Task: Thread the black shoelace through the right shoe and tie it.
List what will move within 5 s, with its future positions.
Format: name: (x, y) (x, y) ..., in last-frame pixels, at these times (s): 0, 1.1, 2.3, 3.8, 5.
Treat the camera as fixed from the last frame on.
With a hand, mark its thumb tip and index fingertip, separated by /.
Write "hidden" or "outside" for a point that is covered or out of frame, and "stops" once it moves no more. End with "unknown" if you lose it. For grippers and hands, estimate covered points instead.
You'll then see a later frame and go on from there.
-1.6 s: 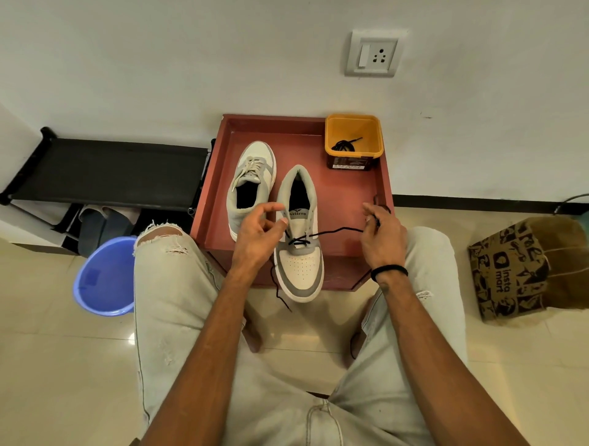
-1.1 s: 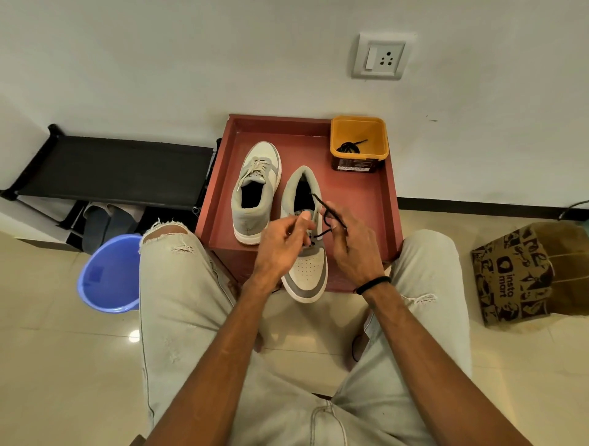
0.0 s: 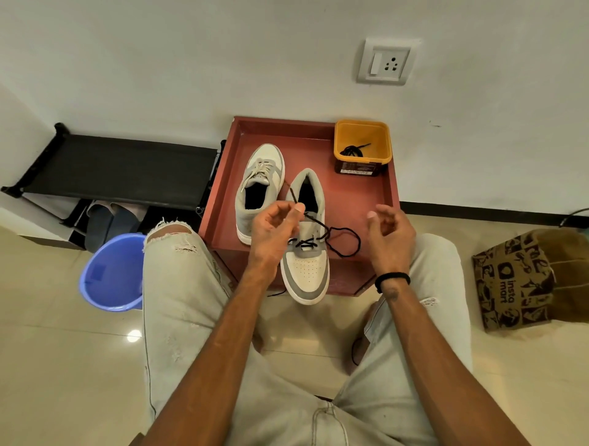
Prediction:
black shoelace: (313, 240) (307, 238) (300, 240) (303, 240) (313, 240)
left hand: (301, 207)/(301, 211) (304, 232)/(290, 229) (294, 232)/(291, 231) (274, 220)/(275, 220) (264, 211)/(260, 209)
right hand: (372, 214)/(375, 210) (314, 238)/(313, 230) (303, 232)/(300, 231) (300, 246)/(311, 235) (305, 256)/(326, 241)

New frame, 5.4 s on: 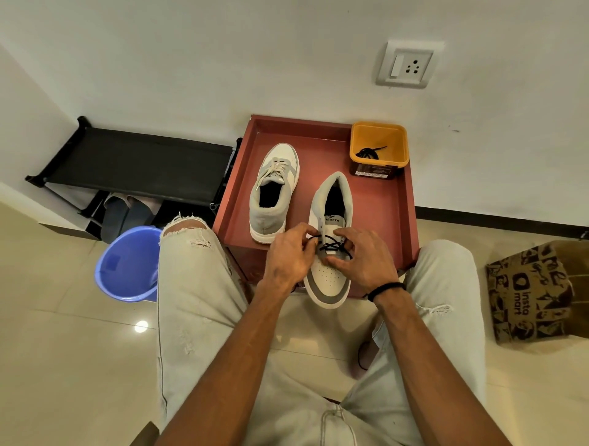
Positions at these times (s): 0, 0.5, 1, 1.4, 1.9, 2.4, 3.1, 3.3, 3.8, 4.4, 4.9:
left hand: (315, 237)/(314, 228) (283, 219)/(282, 218) (307, 231)/(306, 233) (299, 228)/(298, 221) (301, 228)/(299, 230) (314, 235)/(312, 228) (294, 229)/(293, 229) (310, 246)/(304, 228) (320, 240)/(315, 225) (325, 232)/(325, 227) (336, 239)/(335, 227)
right hand: (322, 258)/(336, 231) (318, 259)/(335, 238) (319, 258)/(335, 237) (320, 259)/(334, 237) (324, 261)/(338, 235) (324, 263)/(336, 237) (322, 262)/(336, 238) (323, 263)/(336, 238) (319, 258)/(335, 225) (339, 233)/(340, 232) (348, 237)/(349, 233)

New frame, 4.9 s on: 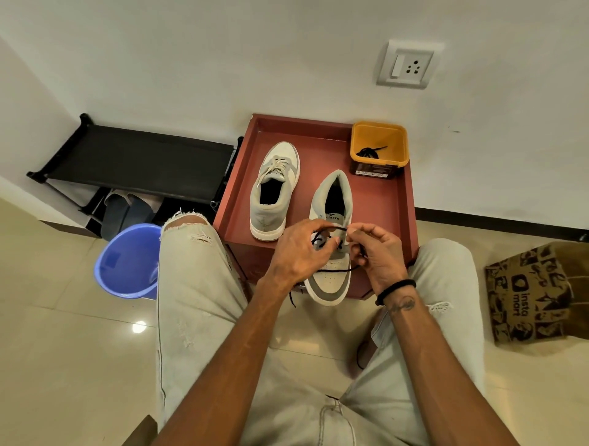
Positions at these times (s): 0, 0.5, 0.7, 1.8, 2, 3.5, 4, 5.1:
left hand: (336, 236)/(335, 224) (295, 214)/(284, 207) (339, 238)/(343, 224) (308, 222)/(309, 219) (306, 221)/(302, 210) (332, 231)/(330, 227) (331, 229)/(331, 228) (329, 213)/(336, 230)
right hand: (348, 233)/(349, 230) (357, 229)/(358, 224) (344, 234)/(345, 231) (353, 232)/(355, 227) (351, 232)/(354, 227) (352, 236)/(352, 230) (349, 238)/(348, 232) (398, 223)/(399, 223)

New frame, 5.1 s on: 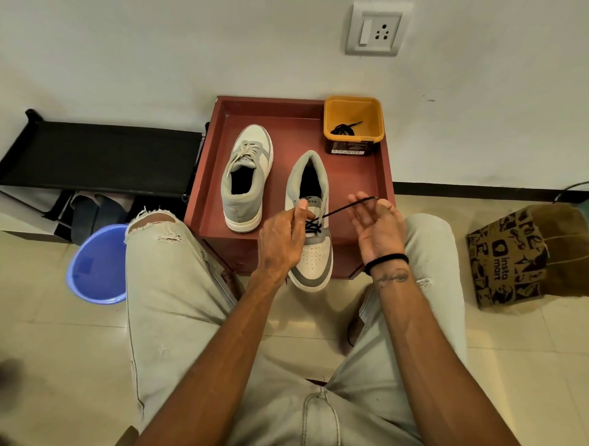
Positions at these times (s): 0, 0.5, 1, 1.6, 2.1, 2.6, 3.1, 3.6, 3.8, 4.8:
left hand: (302, 199)/(313, 216) (295, 200)/(311, 214) (294, 202)/(310, 216) (294, 202)/(310, 214) (294, 202)/(310, 214) (290, 198)/(307, 212) (289, 197)/(310, 210) (286, 198)/(308, 212) (288, 199)/(307, 212) (282, 215)/(283, 215)
right hand: (375, 202)/(377, 202) (324, 223)/(323, 218) (369, 203)/(370, 201) (336, 219)/(334, 218) (348, 200)/(350, 199) (328, 220)/(326, 219) (351, 200)/(349, 202) (350, 197)/(349, 199) (358, 197)/(356, 197) (368, 202)/(375, 202)

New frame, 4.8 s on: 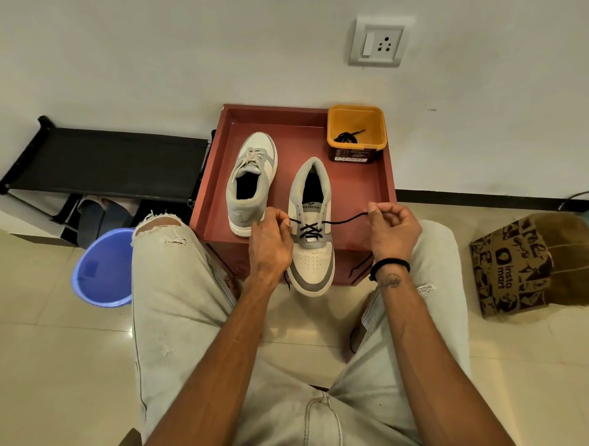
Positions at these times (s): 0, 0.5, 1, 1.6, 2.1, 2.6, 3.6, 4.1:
black shoelace: (311, 230) (313, 229) (327, 228) (328, 228) (313, 232) (328, 229) (307, 225) (304, 229)
left hand: (286, 220)/(287, 220) (313, 207)/(319, 236) (334, 233)/(334, 240) (323, 224)/(326, 240) (304, 209)/(312, 222) (322, 219)/(325, 239) (302, 214)/(297, 211) (295, 214)/(294, 215)
right hand: (371, 208)/(378, 208) (323, 241)/(315, 243) (335, 220)/(318, 220) (340, 206)/(329, 219) (313, 247)/(315, 261) (333, 210)/(330, 204) (311, 219)/(305, 216) (308, 217)/(305, 213)

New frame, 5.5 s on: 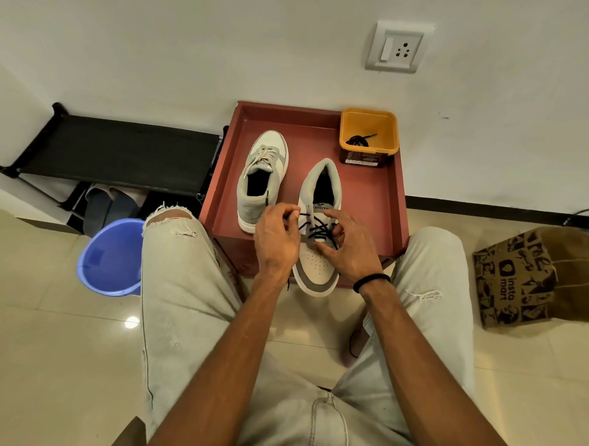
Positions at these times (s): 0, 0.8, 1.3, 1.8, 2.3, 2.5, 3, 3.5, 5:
left hand: (294, 210)/(294, 206) (291, 212)/(295, 201) (277, 210)/(276, 205) (300, 219)/(299, 211) (289, 210)/(286, 209) (276, 210)/(272, 205) (291, 212)/(291, 212) (275, 209)/(268, 204) (297, 213)/(293, 212)
right hand: (313, 244)/(325, 209) (312, 245)/(325, 212) (311, 246)/(325, 212) (313, 247)/(328, 214) (311, 246)/(325, 211) (311, 246)/(326, 212) (311, 246)/(326, 212) (310, 245)/(327, 213) (347, 223)/(353, 216)

